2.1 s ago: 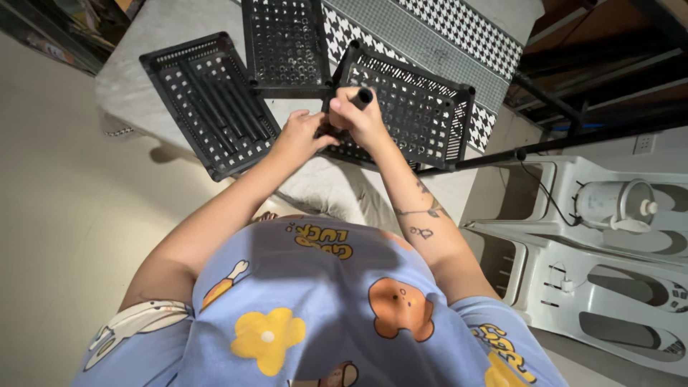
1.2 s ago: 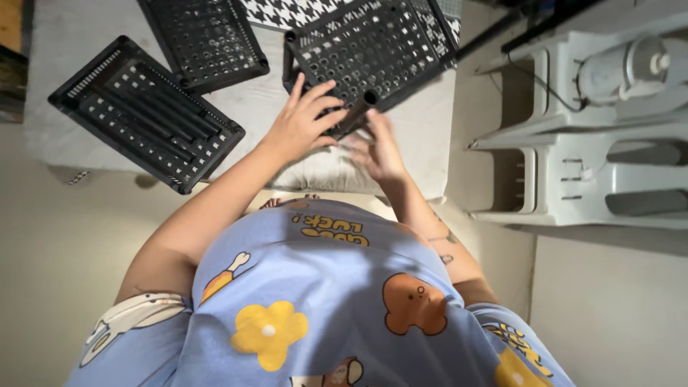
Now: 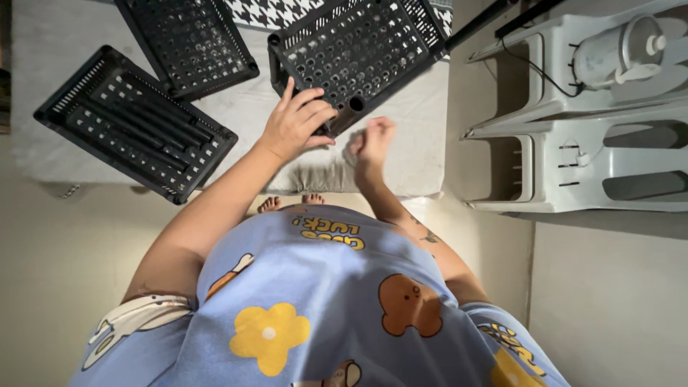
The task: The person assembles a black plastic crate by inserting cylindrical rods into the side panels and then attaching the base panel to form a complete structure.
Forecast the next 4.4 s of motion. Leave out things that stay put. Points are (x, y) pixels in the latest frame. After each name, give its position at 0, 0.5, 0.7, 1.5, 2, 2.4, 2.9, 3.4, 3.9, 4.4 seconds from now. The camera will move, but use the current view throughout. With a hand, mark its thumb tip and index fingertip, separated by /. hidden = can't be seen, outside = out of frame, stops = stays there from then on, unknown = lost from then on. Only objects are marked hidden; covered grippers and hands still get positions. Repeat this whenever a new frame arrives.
black plastic tiered rack: (357, 54) (356, 51) (357, 49) (366, 46) (352, 40) (353, 40) (363, 46) (359, 47) (366, 58) (332, 68)
black cylindrical rod: (346, 115) (352, 111) (357, 106) (363, 99) (359, 97) (367, 92) (376, 93) (366, 100) (418, 117) (443, 76)
left hand: (331, 146)/(331, 115) (330, 144)/(332, 110) (331, 141)/(333, 110) (315, 126)/(292, 65) (310, 131)/(303, 66) (306, 62)/(280, 15) (312, 65)/(289, 21) (308, 63)/(284, 22) (320, 119)/(306, 67) (318, 135)/(318, 103)
right hand: (373, 117)/(372, 121) (337, 96)/(344, 103) (344, 90)/(347, 113) (338, 87)/(353, 102) (339, 93)/(356, 112) (347, 83)/(360, 101) (354, 95)/(377, 107) (350, 123)/(362, 117) (389, 126)/(393, 118) (375, 123)/(383, 121)

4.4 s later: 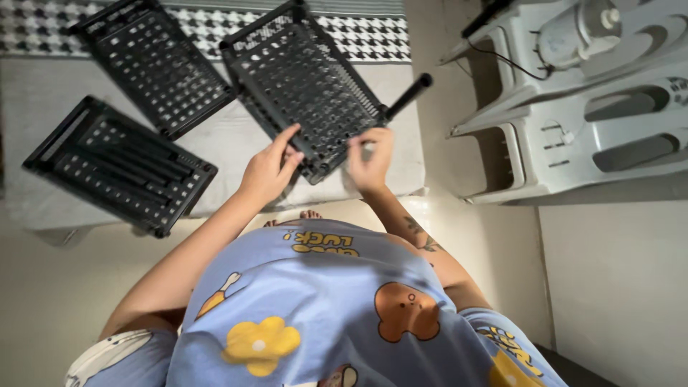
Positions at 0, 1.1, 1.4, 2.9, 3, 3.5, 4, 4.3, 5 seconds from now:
black cylindrical rod: hidden (113, 147) (241, 125) (360, 132) (356, 133) (348, 136) (356, 123) (356, 122) (351, 134)
left hand: (299, 157)/(296, 127) (175, 165)/(173, 153) (250, 139)/(236, 115) (315, 148)/(300, 115) (315, 148)/(299, 115) (315, 149)/(299, 114) (320, 142)/(300, 110) stops
right hand: (353, 138)/(360, 135) (230, 164)/(211, 141) (242, 143)/(233, 118) (361, 130)/(355, 133) (350, 132)/(348, 136) (326, 134)/(343, 148) (342, 103)/(344, 128) (341, 126)/(367, 131) (348, 151)/(353, 140)

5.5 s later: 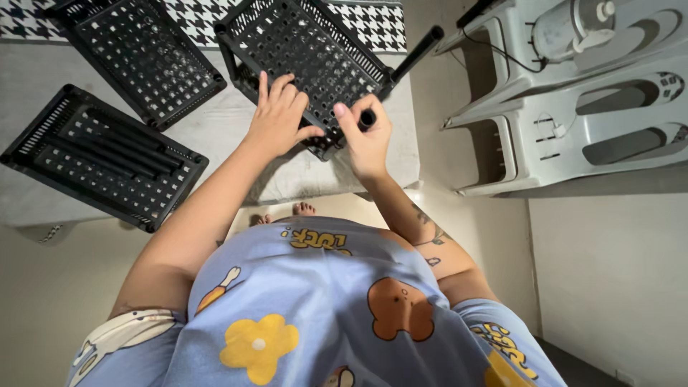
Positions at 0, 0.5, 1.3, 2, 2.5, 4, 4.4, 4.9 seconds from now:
black plastic tiered rack: (304, 67) (307, 67) (309, 64) (314, 80) (315, 73) (330, 75) stops
black cylindrical rod: (360, 123) (360, 122) (353, 129) (411, 100) stops
black cylindrical rod: hidden hidden hidden hidden (116, 150) (278, 64) (271, 80) (264, 88)
left hand: (322, 135)/(302, 104) (322, 138)/(304, 105) (314, 132)/(305, 110) (293, 127)/(292, 118) (144, 158)/(119, 146) (272, 136)/(258, 58) (271, 141)/(255, 61) (275, 139)/(244, 55)
right hand: (339, 105)/(354, 119) (339, 126)/(364, 129) (329, 133)/(344, 146) (302, 148)/(298, 120) (231, 128)/(206, 94) (275, 36)/(284, 24) (248, 83)/(257, 71) (263, 74)/(252, 62)

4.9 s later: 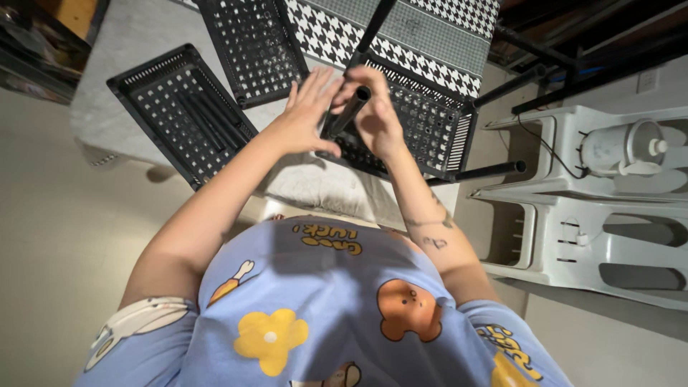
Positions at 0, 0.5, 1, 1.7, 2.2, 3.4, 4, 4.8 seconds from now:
black plastic tiered rack: (409, 120) (402, 121) (398, 121) (395, 123) (397, 121) (403, 117) (390, 156) (390, 156)
black perforated tray: (253, 48) (253, 48) (253, 48) (253, 48) (253, 48) (252, 32) (280, 48) (433, 57)
black cylindrical rod: (347, 113) (343, 118) (332, 105) (332, 103) (333, 101) (343, 115) (343, 115) hidden
left hand: (339, 159)/(338, 79) (371, 79)/(359, 118) (341, 58)/(350, 94) (366, 80)/(349, 114) (354, 71)/(352, 89) (264, 102)/(269, 90) (271, 107)/(268, 94) (324, 137)/(338, 131)
right hand: (359, 105)/(350, 91) (342, 153)/(341, 139) (336, 150)/(338, 126) (392, 173)/(387, 130) (352, 164)/(363, 130) (353, 144)/(369, 111) (364, 163)/(366, 144) (452, 138)/(428, 100)

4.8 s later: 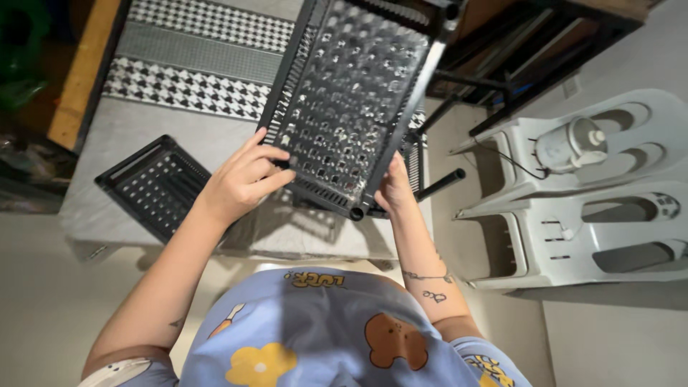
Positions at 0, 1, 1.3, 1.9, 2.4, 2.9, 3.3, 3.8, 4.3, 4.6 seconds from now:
black plastic tiered rack: (403, 172) (403, 172) (403, 172) (403, 172) (318, 184) (304, 184) (296, 185) (324, 204) (270, 211) (270, 207)
black perforated tray: (353, 99) (394, 111) (395, 114) (383, 115) (361, 118) (339, 113) (329, 116) (307, 110) (269, 119) (275, 120)
left hand: (280, 181)/(290, 174) (320, 170)/(306, 137) (319, 166)/(304, 134) (320, 170)/(303, 136) (406, 211)/(423, 175) (400, 202)/(411, 166) (390, 202)/(396, 173) (324, 179)/(310, 177) (362, 230)/(358, 142) (368, 243)/(361, 148)
right hand: (394, 160)/(371, 134) (371, 151)/(372, 136) (363, 149)/(370, 136) (409, 180)/(390, 174) (456, 170)/(438, 149) (417, 157)/(409, 139) (405, 162)/(410, 139) (410, 147)/(396, 130) (361, 167)/(356, 138) (357, 176)/(358, 144)

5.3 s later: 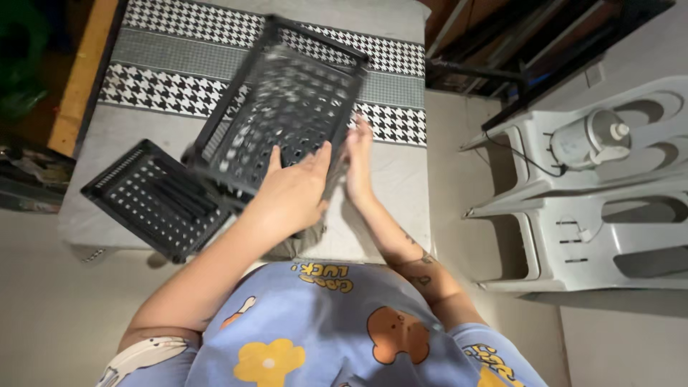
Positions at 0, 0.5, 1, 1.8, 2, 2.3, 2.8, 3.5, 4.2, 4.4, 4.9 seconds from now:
black plastic tiered rack: (285, 161) (280, 181) (276, 194) (307, 150) (311, 153) (312, 153) (322, 162) (333, 109) (370, 116) (383, 128) (383, 130)
black perforated tray: (282, 116) (287, 119) (289, 127) (297, 117) (303, 119) (304, 119) (317, 121) (308, 123) (289, 139) (298, 137) (301, 135)
left hand: (322, 203)/(322, 143) (338, 198)/(346, 142) (371, 216)/(374, 161) (375, 218)/(379, 159) (374, 220)/(384, 161) (381, 216)/(383, 163) (302, 157)/(263, 127) (309, 169)/(305, 156) (266, 189)/(268, 181) (231, 188)/(230, 176) (230, 179)/(222, 168)
right hand: (355, 132)/(362, 112) (403, 142)/(380, 139) (386, 163)/(365, 162) (402, 154)/(391, 122) (398, 154)/(395, 121) (402, 155)/(391, 126) (415, 155)/(397, 142) (389, 155)/(397, 146) (297, 202)/(313, 180) (302, 191)/(313, 173) (308, 192)/(319, 174)

